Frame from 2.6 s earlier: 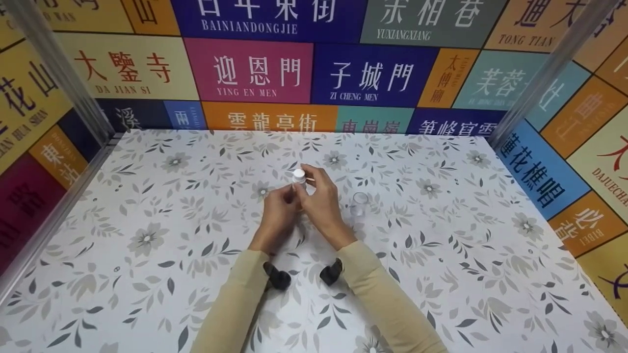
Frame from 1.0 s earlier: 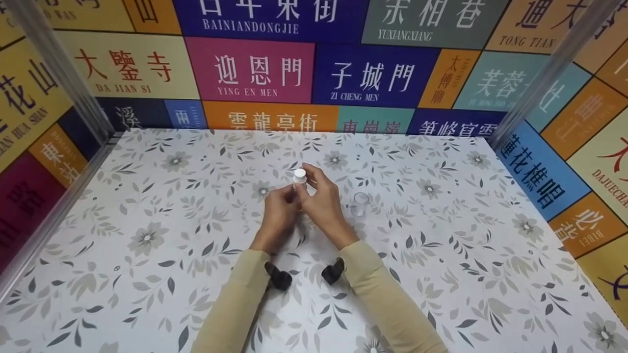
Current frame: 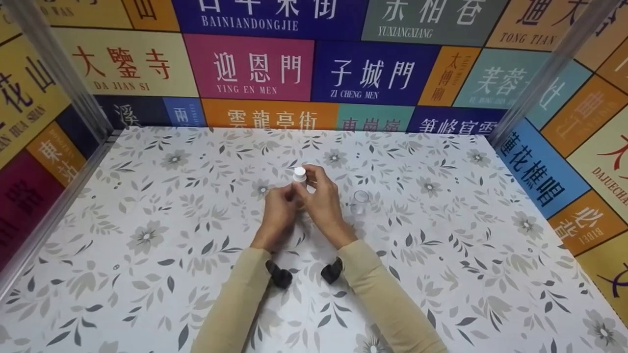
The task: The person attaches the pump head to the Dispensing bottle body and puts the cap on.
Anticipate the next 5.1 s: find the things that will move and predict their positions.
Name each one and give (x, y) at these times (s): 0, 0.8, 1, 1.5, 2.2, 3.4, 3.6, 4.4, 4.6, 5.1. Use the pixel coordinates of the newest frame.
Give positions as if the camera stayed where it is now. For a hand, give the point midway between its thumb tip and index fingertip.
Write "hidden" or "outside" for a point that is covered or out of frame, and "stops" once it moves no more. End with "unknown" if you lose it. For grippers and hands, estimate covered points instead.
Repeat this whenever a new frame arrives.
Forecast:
right hand: (305, 171) (307, 170) (313, 171) (332, 172) (362, 179) (367, 194) (366, 195) (364, 198) (364, 197) (362, 193)

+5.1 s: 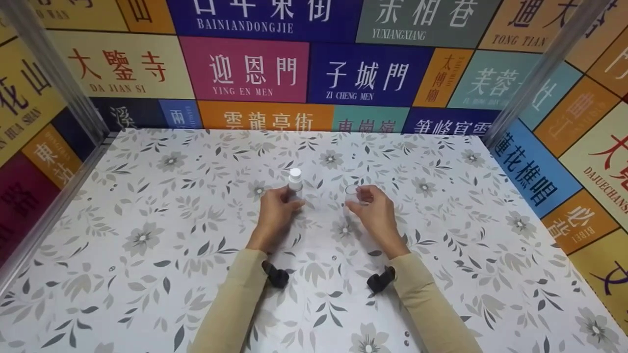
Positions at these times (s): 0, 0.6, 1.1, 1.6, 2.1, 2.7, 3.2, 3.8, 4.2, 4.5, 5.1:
clear plastic cap: (353, 194) (352, 188) (350, 186) (349, 184) (345, 183) (338, 178) (330, 177) (325, 174) (318, 169) (312, 166) (303, 163)
right hand: (357, 193) (359, 186) (357, 186) (358, 181) (354, 181) (347, 177) (337, 171) (335, 168) (328, 164) (323, 159) (311, 157)

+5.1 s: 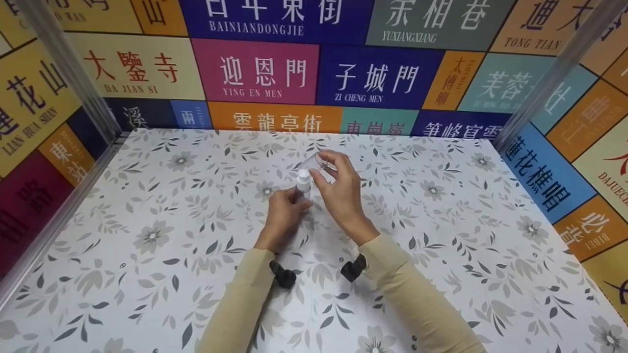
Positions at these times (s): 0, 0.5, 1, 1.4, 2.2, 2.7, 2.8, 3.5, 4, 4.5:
clear plastic cap: (312, 165) (309, 163) (306, 163) (304, 166) (302, 175) stops
right hand: (320, 158) (315, 157) (311, 157) (307, 160) (306, 169) (306, 172) (306, 171) (307, 173) (308, 176) (311, 181)

